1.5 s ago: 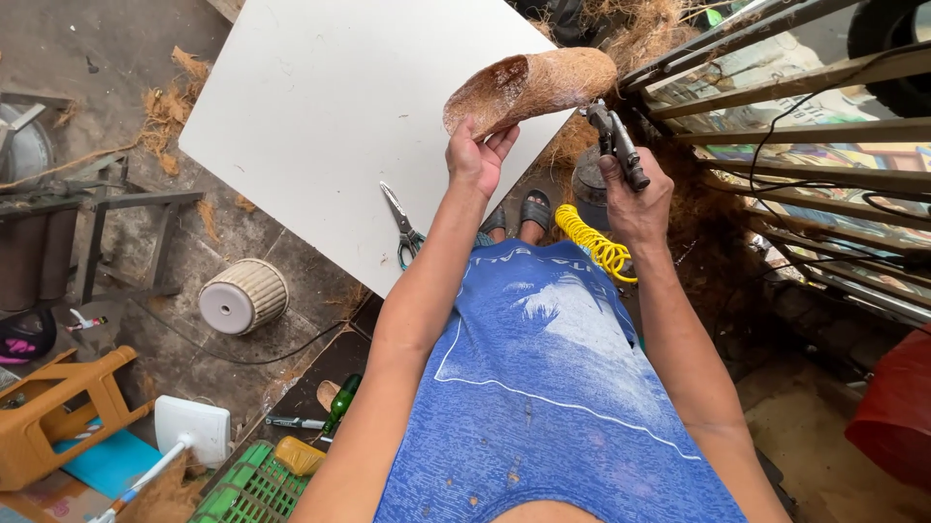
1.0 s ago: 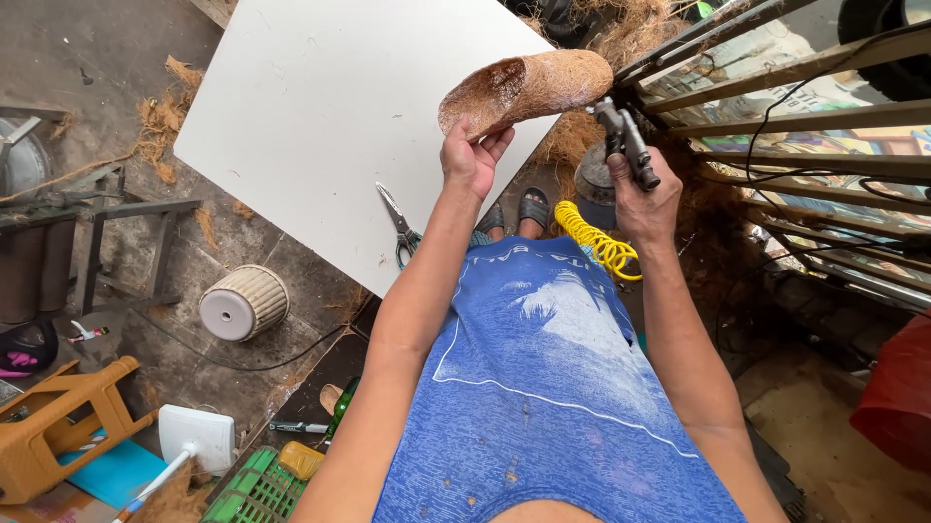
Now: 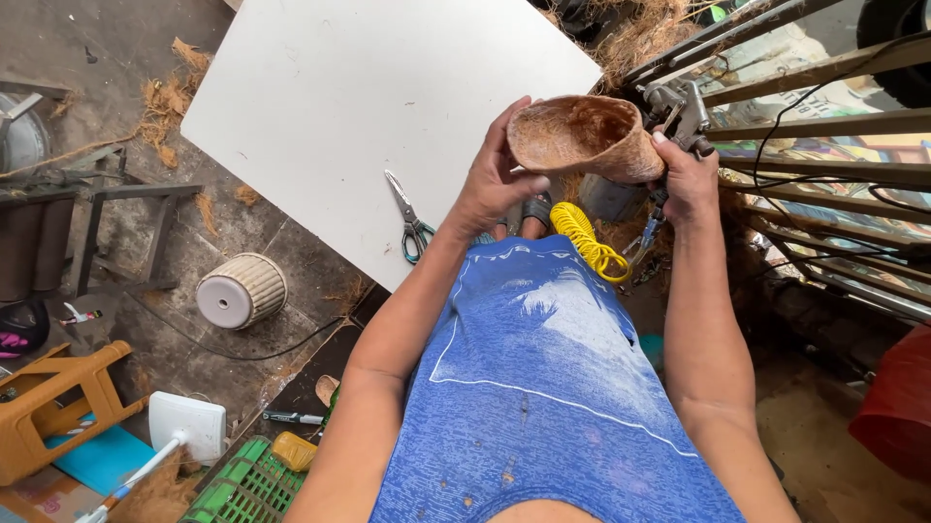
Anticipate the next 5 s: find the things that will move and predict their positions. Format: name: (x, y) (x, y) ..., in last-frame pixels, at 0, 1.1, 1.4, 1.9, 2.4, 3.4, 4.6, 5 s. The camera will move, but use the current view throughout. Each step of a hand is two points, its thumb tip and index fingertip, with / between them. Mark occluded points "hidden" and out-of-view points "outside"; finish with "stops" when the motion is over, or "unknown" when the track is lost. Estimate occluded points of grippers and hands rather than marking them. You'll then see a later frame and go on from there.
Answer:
brown coconut fiber shoe: (585, 139) (563, 104) (563, 105) (561, 108) (562, 115) (516, 91) (500, 85) (490, 78)
metal spray gun with canister: (673, 126) (613, 163) (614, 164) (605, 167) (596, 169) (608, 185) (594, 149) (597, 120)
left hand: (549, 183)/(526, 103) (547, 153)/(563, 98) (551, 154)/(567, 105) (552, 159)/(560, 106) (551, 163)/(555, 105) (464, 90)/(441, 97) (476, 115)/(460, 131) (453, 115)/(433, 84)
right hand: (652, 135)/(692, 143) (597, 177)/(612, 188) (599, 178)/(620, 197) (590, 181)/(610, 198) (580, 180)/(602, 203) (597, 198)/(605, 198) (582, 158)/(594, 153) (593, 130)/(600, 118)

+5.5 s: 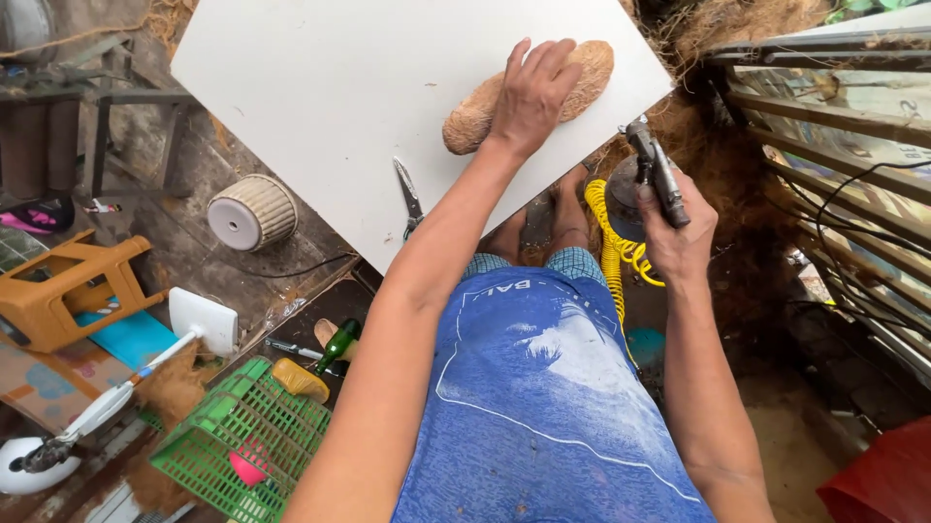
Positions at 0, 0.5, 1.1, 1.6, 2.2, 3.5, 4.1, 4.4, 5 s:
brown coconut fiber shoe: (527, 96) (527, 100) (532, 102) (532, 98) (532, 94) (585, 38) (589, 41) (587, 47) (586, 51)
metal spray gun with canister: (650, 174) (652, 176) (637, 183) (621, 159) (627, 143) (716, 104) (618, 151) (642, 142) (595, 180)
left hand: (560, 73)/(573, 73) (562, 87)/(574, 86) (439, 49)/(432, 33) (482, 141)/(468, 112) (474, 122)/(463, 96) (517, 76)/(509, 39) (505, 74)/(519, 63) (504, 83)/(521, 82) (509, 84)/(524, 77)
right hand: (641, 188)/(652, 166) (643, 191)/(654, 171) (627, 196)/(639, 172) (609, 172)/(621, 168) (614, 155)/(627, 167) (700, 117)/(711, 126) (605, 166)/(617, 168) (628, 155)/(637, 164) (585, 197)/(594, 190)

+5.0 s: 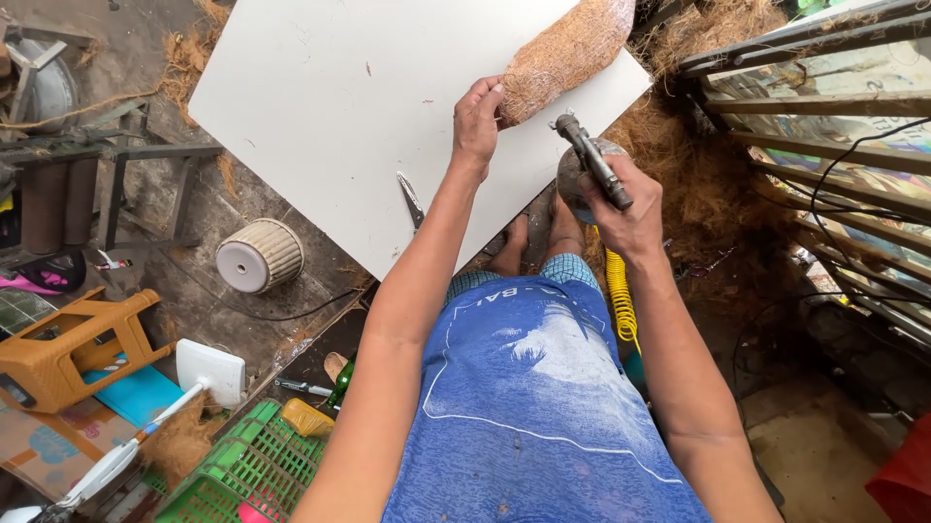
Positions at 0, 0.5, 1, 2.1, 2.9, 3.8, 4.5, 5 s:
brown coconut fiber shoe: (567, 54) (563, 59) (563, 57) (580, 46) (587, 57) (587, 60) (563, 84) (561, 98)
metal spray gun with canister: (589, 163) (631, 135) (648, 130) (645, 129) (679, 124) (616, 153) (656, 164) (676, 158)
left hand: (499, 89)/(513, 83) (496, 90)/(510, 81) (491, 92)/(505, 83) (501, 100)/(513, 84) (501, 115)/(519, 97) (507, 116)/(522, 100) (474, 123)/(487, 119) (477, 137)/(489, 132)
right hand: (582, 179)/(590, 173) (619, 146)/(630, 155) (637, 137)/(647, 151) (632, 141)/(637, 130) (667, 131)/(674, 147) (602, 166)/(615, 172) (647, 169)/(655, 176) (671, 167)/(678, 178)

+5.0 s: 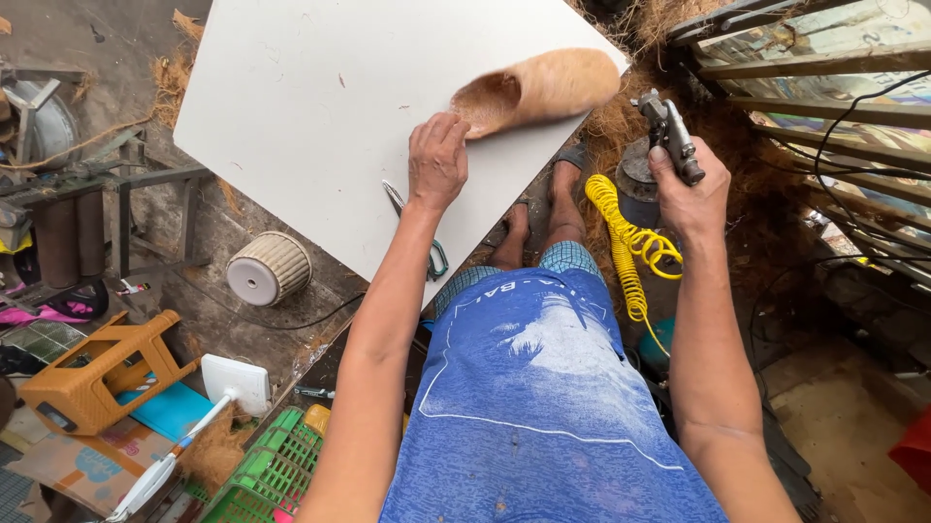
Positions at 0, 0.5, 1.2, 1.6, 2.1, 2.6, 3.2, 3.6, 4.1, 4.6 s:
brown coconut fiber shoe: (537, 89) (534, 92) (539, 104) (538, 107) (535, 113) (538, 109) (528, 95) (518, 108) hidden hidden
metal spray gun with canister: (660, 139) (646, 146) (634, 156) (640, 154) (646, 151) (600, 172) (644, 175) (802, 207) hidden outside
left hand: (457, 138)/(468, 131) (461, 128)/(448, 97) (456, 134)/(457, 122) (453, 134)/(456, 123) (442, 140)/(451, 122) (448, 137)/(457, 118) (469, 152)/(455, 137) (478, 143)/(462, 105) unknown
right hand: (656, 149)/(665, 160) (636, 153)/(650, 171) (621, 172)/(634, 174) (631, 166)/(643, 171) (635, 156)/(648, 173) (591, 187)/(601, 188) (636, 184)/(650, 173) (809, 220)/(803, 223) unknown

